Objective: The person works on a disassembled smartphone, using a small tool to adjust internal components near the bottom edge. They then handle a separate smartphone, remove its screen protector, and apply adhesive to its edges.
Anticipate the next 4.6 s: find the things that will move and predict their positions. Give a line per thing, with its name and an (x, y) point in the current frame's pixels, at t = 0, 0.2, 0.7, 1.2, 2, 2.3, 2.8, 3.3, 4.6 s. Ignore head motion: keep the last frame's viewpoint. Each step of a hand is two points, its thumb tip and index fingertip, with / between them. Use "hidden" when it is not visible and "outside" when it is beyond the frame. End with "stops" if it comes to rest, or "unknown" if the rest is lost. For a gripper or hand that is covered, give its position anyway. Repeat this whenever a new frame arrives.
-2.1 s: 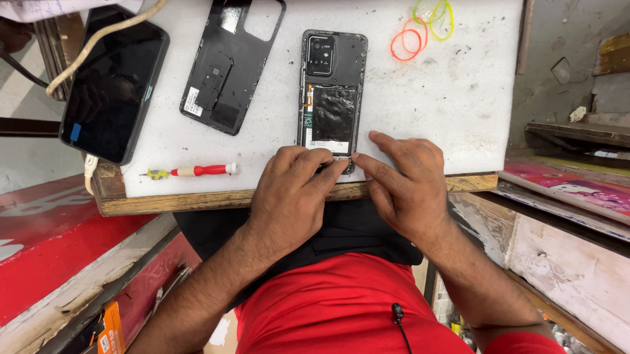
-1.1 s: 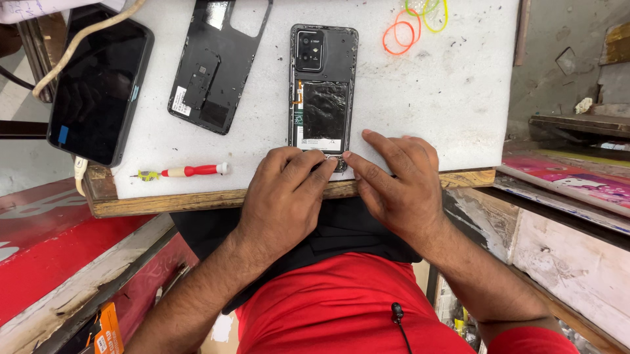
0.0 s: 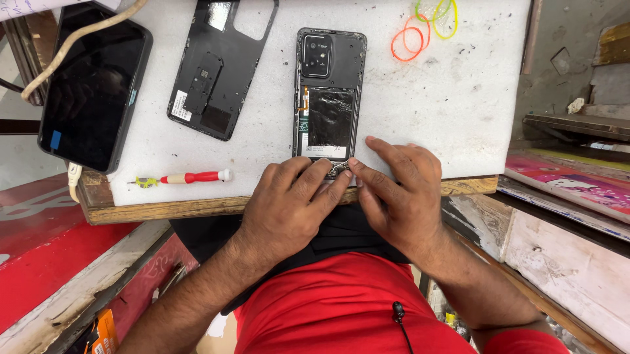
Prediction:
thin white antenna cable: (339, 165) (332, 161) (303, 148) (284, 165) (285, 179) (282, 184) (274, 184) (289, 174) (295, 178)
left hand: (330, 194)/(343, 173) (326, 189)/(337, 164) (295, 173)/(304, 151) (276, 193)/(285, 171) (272, 198)/(271, 181) (269, 202)/(268, 183) (273, 200)/(261, 176) (280, 191)/(282, 179) (289, 188)/(284, 178)
right hand: (363, 183)/(354, 162) (355, 175)/(346, 158) (327, 165)/(316, 146) (313, 180)/(303, 155) (312, 194)/(297, 176) (308, 201)/(294, 182) (303, 187)/(290, 173) (318, 185)/(300, 169) (314, 199)/(298, 180)

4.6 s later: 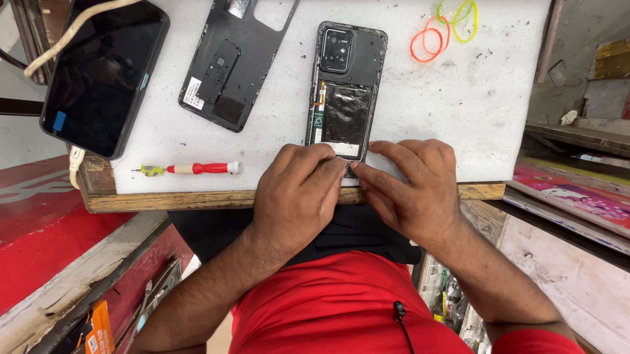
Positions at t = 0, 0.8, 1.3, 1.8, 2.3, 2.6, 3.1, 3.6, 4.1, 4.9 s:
thin white antenna cable: (349, 162) (357, 161) (358, 162) (357, 168) (355, 178) (358, 178) (361, 176) (365, 177) stops
left hand: (342, 172)/(341, 161) (349, 171)/(352, 159) (350, 179)/(355, 162) (345, 189)/(357, 173) (347, 189)/(346, 178) (351, 189)/(353, 176) (352, 180)/(353, 168) (355, 191)/(357, 173) (362, 188)/(361, 175) (359, 193)/(360, 179)
right hand: (363, 185)/(354, 164) (373, 182)/(362, 162) (374, 182)/(364, 164) (377, 191)/(365, 171) (373, 198)/(360, 182) (382, 202)/(364, 182) (381, 202)/(365, 181) (383, 201)/(371, 181) (386, 203)/(373, 183) (384, 207)/(372, 186)

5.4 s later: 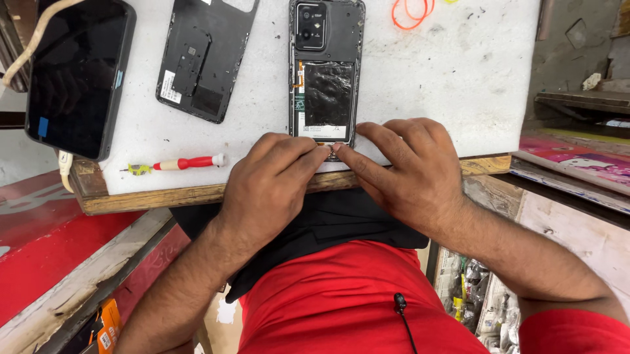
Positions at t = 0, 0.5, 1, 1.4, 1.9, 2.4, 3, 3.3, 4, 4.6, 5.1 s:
left hand: (314, 162)/(324, 148) (314, 174)/(320, 155) (319, 172)/(318, 158) (321, 155)/(312, 151) (324, 160)/(313, 150) (313, 158)/(308, 150) (326, 154)/(310, 147) (324, 151)/(311, 147) (323, 157)/(310, 151) (320, 158)/(307, 149) (318, 161)/(304, 144)
right hand: (354, 170)/(338, 147) (350, 168)/(333, 150) (350, 170)/(330, 153) (354, 167)/(332, 149) (353, 168)/(333, 148) (356, 170)/(329, 149) (358, 170)/(333, 151) (357, 167)/(332, 150) (356, 169)/(335, 152) (360, 173)/(332, 155) (356, 184)/(328, 161)

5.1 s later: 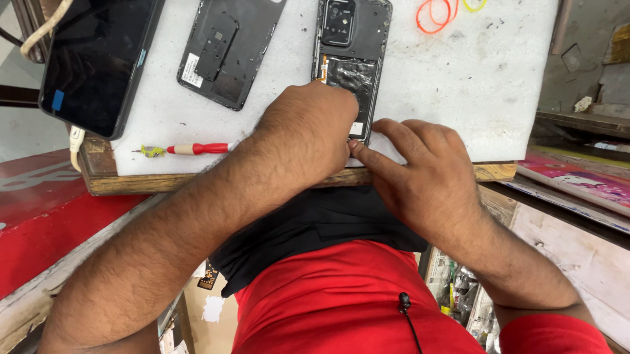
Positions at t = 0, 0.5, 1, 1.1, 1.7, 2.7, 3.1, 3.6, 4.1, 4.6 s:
left hand: (344, 148)/(331, 131) (338, 156)/(325, 131) (339, 152)/(329, 140) (342, 153)/(325, 140) (338, 153)/(325, 139) (344, 152)/(336, 136) (339, 150)/(328, 132) (336, 154)/(326, 134) (330, 151)/(323, 133) (343, 155)/(327, 132)

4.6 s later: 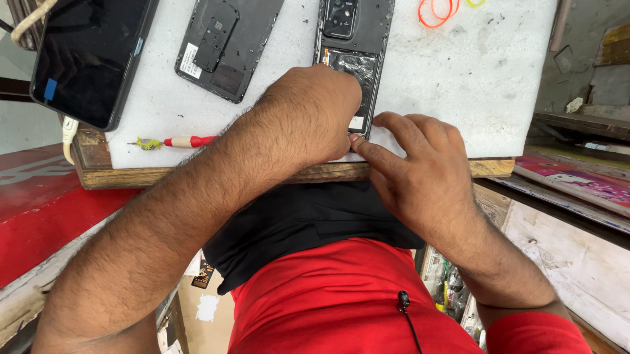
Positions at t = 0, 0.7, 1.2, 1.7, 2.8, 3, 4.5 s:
thin white antenna cable: hidden hidden hidden (326, 136) (322, 143) (340, 142) (359, 141)
left hand: (345, 144)/(328, 120) (339, 154)/(328, 122) (334, 150)/(318, 123) (308, 148)/(314, 130) (302, 164)/(302, 154) (320, 165)/(321, 155) (343, 160)/(344, 145)
right hand: (375, 168)/(356, 141) (379, 171)/(358, 151) (349, 156)/(353, 145) (337, 143)/(341, 135) (331, 147)/(343, 141) (346, 149)/(362, 143) (372, 151)/(377, 144)

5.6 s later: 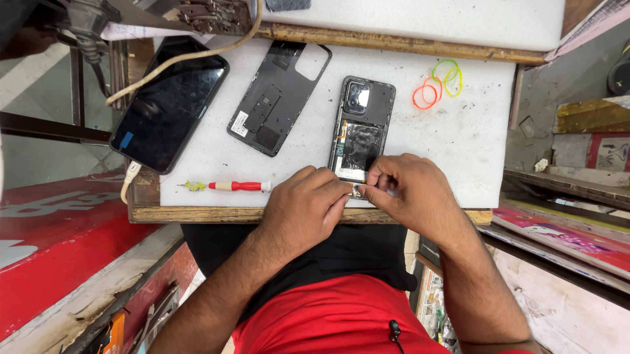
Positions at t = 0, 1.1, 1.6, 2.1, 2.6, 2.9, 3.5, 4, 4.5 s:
thin white antenna cable: (356, 185) (362, 178) (373, 176) (377, 177) (378, 187) (379, 190) (378, 187) stops
left hand: (344, 200)/(345, 188) (351, 192)/(347, 186) (371, 188)/(358, 176) (372, 188)/(365, 179) (363, 200)/(359, 198) (374, 202)/(362, 198) (378, 199)/(364, 193) (377, 196)/(365, 190) (375, 192)/(362, 187)
right hand: (362, 192)/(376, 187) (367, 185)/(382, 180) (379, 183)/(392, 176) (383, 181)/(397, 177) (383, 191)/(394, 186) (383, 196)/(398, 189) (383, 191)/(395, 186) stops

